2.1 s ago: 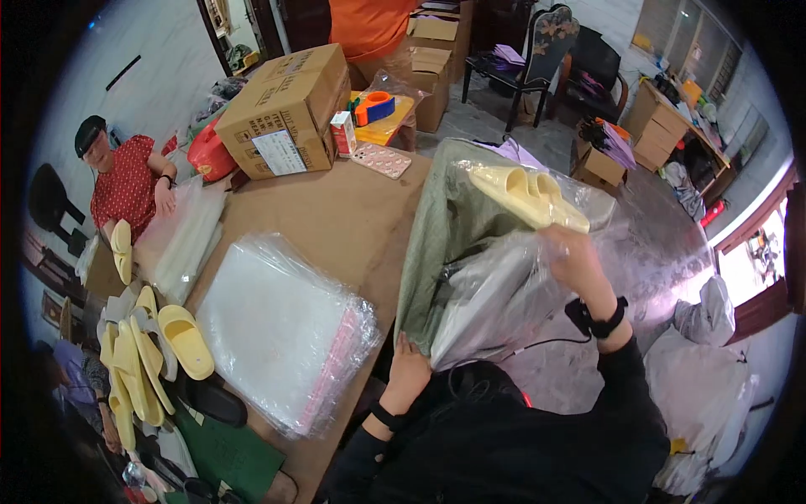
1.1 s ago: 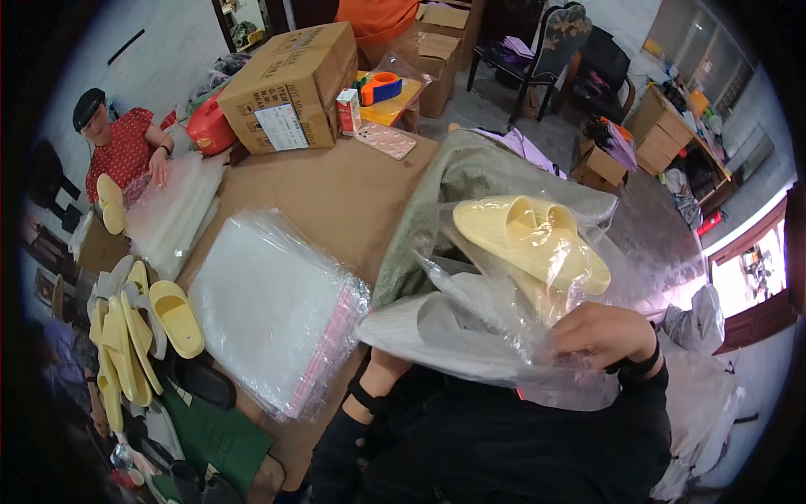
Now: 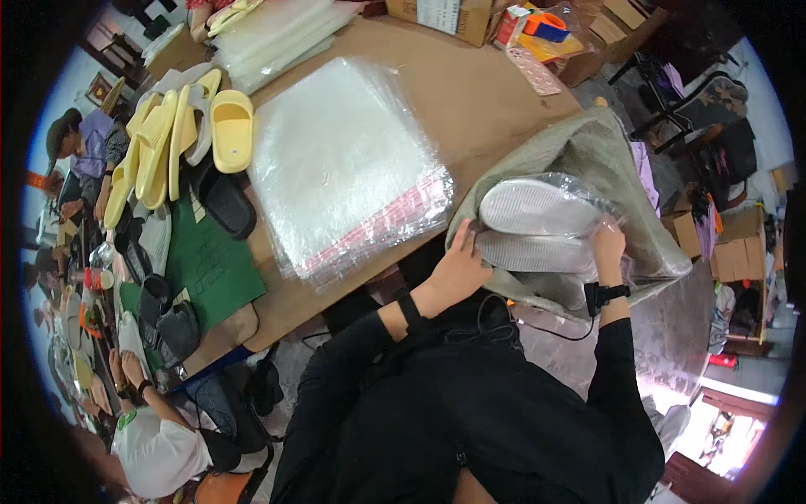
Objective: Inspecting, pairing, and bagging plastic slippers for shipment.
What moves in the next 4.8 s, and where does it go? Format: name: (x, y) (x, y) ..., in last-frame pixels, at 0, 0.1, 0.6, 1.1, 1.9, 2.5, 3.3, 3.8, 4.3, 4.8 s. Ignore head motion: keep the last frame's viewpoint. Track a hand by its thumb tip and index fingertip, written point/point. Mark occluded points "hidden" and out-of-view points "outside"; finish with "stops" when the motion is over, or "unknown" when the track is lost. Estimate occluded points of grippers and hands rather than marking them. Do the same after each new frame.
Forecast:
bunch of bagged yellow and grey slippers: (539, 227) (543, 238) (548, 259) hidden hidden hidden hidden hidden hidden hidden
green woven sack: (573, 170) (594, 187) (579, 208) (590, 188) (623, 217) (554, 188) (571, 195) (575, 198) (565, 196) (573, 203)
left hand: (480, 273)/(478, 272) (483, 275)/(483, 273) (483, 270)/(490, 268) (486, 259)/(501, 255) (487, 263)/(506, 252) (430, 285)/(427, 271) (237, 320)/(226, 311) (240, 325)/(231, 318) (255, 309)/(246, 301) (264, 294)/(254, 285)
right hand: (601, 228)/(603, 224) (597, 249)/(598, 247) (612, 150)/(612, 145) (613, 91)/(612, 92) (584, 91)/(587, 96) (566, 91)/(573, 90) (602, 116)/(607, 112) (595, 116)/(602, 114) (584, 127)/(588, 119) (578, 138)/(582, 125)

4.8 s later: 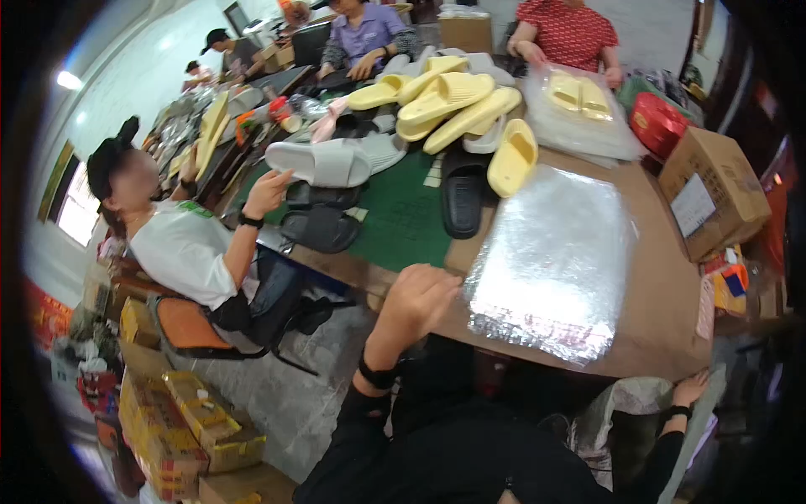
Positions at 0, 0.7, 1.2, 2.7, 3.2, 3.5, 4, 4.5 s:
green woven sack: (642, 422) (665, 440) stops
yellow slipper: (474, 118) (474, 118) (474, 118) (474, 118) (474, 118) (456, 99) (547, 145) (540, 240)
yellow slipper: (513, 157) (513, 157) (513, 157) (513, 157) (513, 157) (513, 157) (549, 160) (558, 298)
left hand: (453, 296)/(456, 285) (446, 275)/(447, 269) (581, 380)/(592, 341) (436, 165)/(414, 143) (436, 149)/(426, 136) (445, 121)/(427, 114) (505, 192)/(507, 172) (510, 278)/(518, 269)
right hand: (687, 378)/(697, 369) (616, 340)/(623, 327) (543, 256)/(535, 238) (515, 315)/(533, 289) (509, 316)/(530, 291) (509, 317)/(529, 292) (508, 315)/(527, 292) (519, 324)/(542, 297)

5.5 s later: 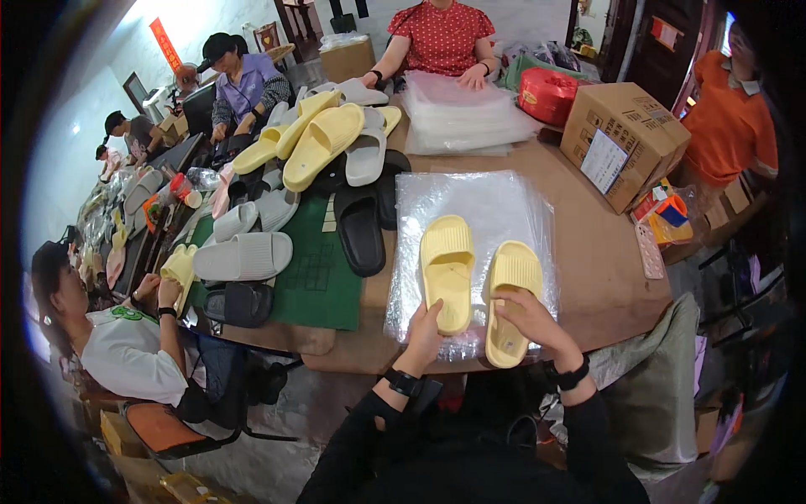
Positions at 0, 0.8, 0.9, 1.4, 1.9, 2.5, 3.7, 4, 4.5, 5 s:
yellow slipper: (447, 272) (483, 311) (495, 350) (496, 407) (479, 420) (470, 416) (501, 371) (490, 358) (477, 340) (486, 320)
yellow slipper: (511, 302) (514, 274) (506, 295) (488, 346) (479, 351) (475, 348) (526, 319) (520, 309) (520, 305) (534, 297)
clear plastic bag: (476, 246) (476, 246) (476, 246) (476, 246) (476, 246) (476, 246) (478, 266) stops
left hand: (440, 302)/(444, 296) (447, 339)/(450, 315) (447, 349)/(453, 319) (442, 334)/(441, 301) (440, 326)/(447, 296) (447, 316)/(449, 303) (433, 309)/(436, 304) (456, 320)/(457, 310) (428, 308)/(406, 281) (440, 320)/(451, 297)
right hand: (499, 310)/(493, 294) (485, 306)/(488, 292) (501, 354)/(495, 336) (502, 410)/(485, 390) (508, 410)/(487, 388) (502, 405)/(483, 383) (507, 372)/(512, 358) (488, 359)/(494, 344) (479, 351)/(490, 331) (489, 328)/(502, 309)

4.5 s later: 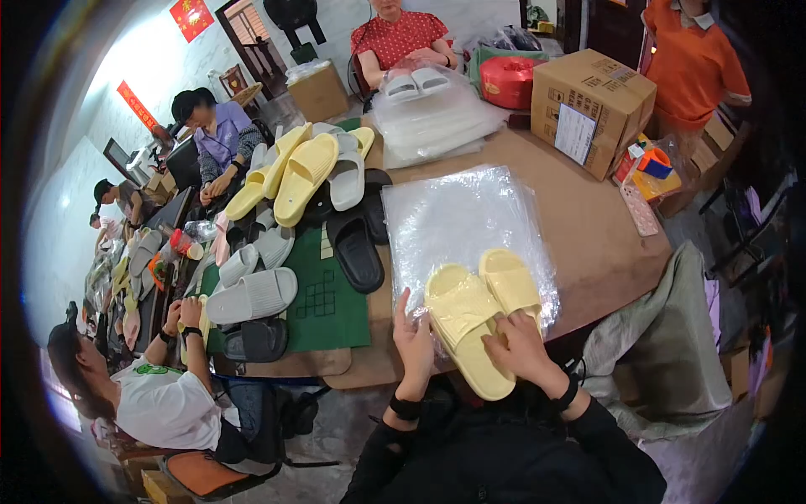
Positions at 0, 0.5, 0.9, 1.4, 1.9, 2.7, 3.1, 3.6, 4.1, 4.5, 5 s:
yellow slipper: (469, 330) (469, 312) (467, 288) (437, 274) (396, 277) (396, 277) (396, 277) (396, 277) (396, 277) (427, 245) (466, 273)
yellow slipper: (511, 290) (522, 281) (528, 264) (485, 258) (463, 246) (463, 246) (463, 246) (463, 246) (463, 246) (478, 234) (503, 246)
clear plastic bag: (469, 258) (471, 258) (484, 255) (469, 259) (463, 258) (458, 253) (463, 251) (461, 250) (459, 251) (468, 255) (482, 268)
left hand: (430, 311)/(406, 289) (444, 320)/(449, 295) (465, 331)/(473, 311) (446, 322)/(429, 301) (468, 320)/(441, 292) (461, 312)/(435, 288) (457, 314)/(437, 289) (455, 314)/(436, 288) (460, 313)/(441, 294) (456, 308)/(459, 287) (500, 349)/(510, 331)
right hand: (488, 342)/(495, 321) (493, 318)/(502, 298) (488, 282)/(500, 264) (489, 307)/(496, 276) (509, 293)/(516, 278) (474, 320)/(468, 304) (473, 325)/(465, 294) (468, 314)/(461, 290) (497, 295)/(495, 279) (487, 329)/(472, 332) (493, 303)/(485, 304)

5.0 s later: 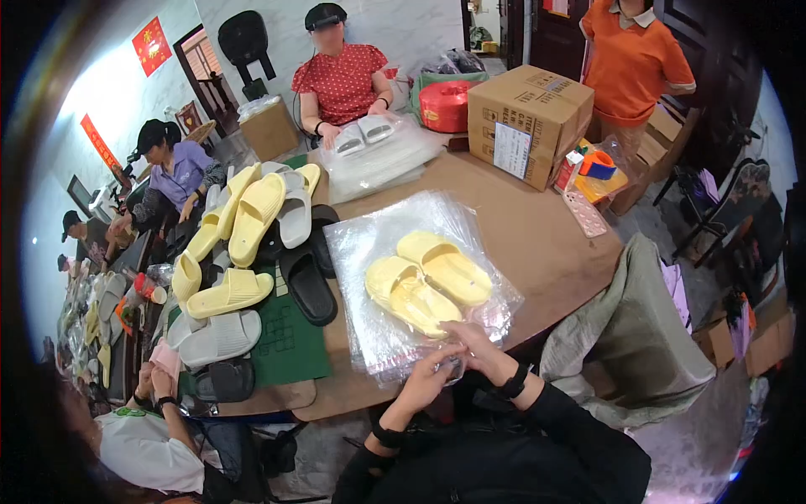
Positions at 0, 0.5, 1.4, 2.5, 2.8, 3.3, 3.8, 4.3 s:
yellow slipper: (411, 296) (504, 220) (516, 241) stops
yellow slipper: (446, 267) (548, 209) (552, 228) stops
clear plastic bag: (431, 290) (536, 227) (540, 253) stops
left hand: (458, 365)/(465, 347) (403, 346)/(391, 327) (407, 343)/(377, 323) (377, 326)/(376, 319) (381, 336)/(379, 328) (382, 336)/(381, 333) (384, 338)/(381, 334) (302, 318)/(283, 309)
right hand: (447, 322)/(439, 324) (533, 249)/(531, 234) (444, 339)/(437, 316) (431, 348)/(427, 323) (428, 356)/(429, 328) (430, 356)/(432, 327) (427, 352)/(425, 324) (420, 360)/(413, 338)

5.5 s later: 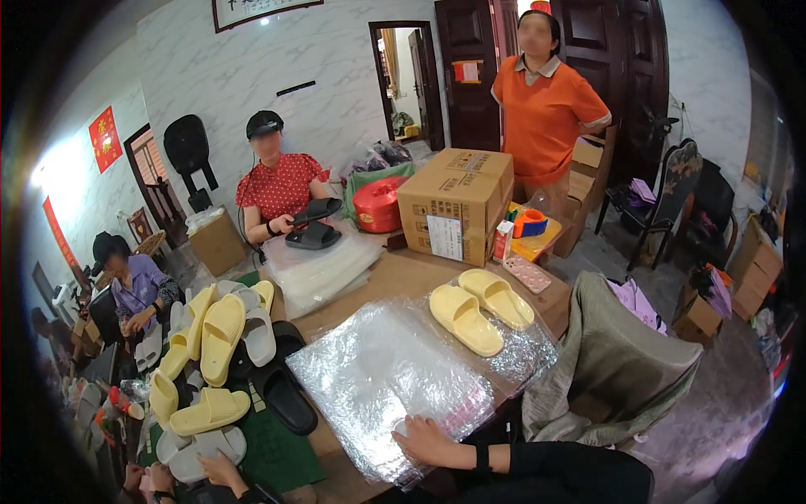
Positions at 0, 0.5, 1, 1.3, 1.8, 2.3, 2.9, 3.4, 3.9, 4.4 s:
grey slipper: (208, 454) (203, 440) (215, 397) (374, 402) (395, 425) (385, 431) stops
grey slipper: (171, 444) (178, 449) (251, 375) (374, 368) (351, 395) stops
yellow slipper: (209, 411) (209, 411) (209, 411) (209, 411) (209, 411) (209, 411) (246, 428) (231, 494) (250, 441) (197, 416)
yellow slipper: (164, 396) (164, 396) (164, 396) (164, 396) (164, 396) (164, 396) (164, 396) (164, 396) (177, 421) (177, 412)
left hand: (220, 450)/(201, 453) (201, 439)/(202, 438) (206, 425)/(209, 416) (370, 411)/(362, 410) (381, 419)/(377, 420) (363, 397)/(325, 380) (271, 431)/(246, 426) (327, 425)/(299, 400) (180, 415)/(163, 426) (187, 425)/(162, 411)
right hand: (410, 445)/(396, 431) (410, 444)/(396, 428) (408, 449)/(395, 432) (406, 442)/(398, 427) (405, 442)/(399, 426) (413, 450)/(408, 436) (429, 458)/(416, 446) (355, 419)/(341, 396) (403, 415)/(390, 387) (378, 380)/(365, 361)

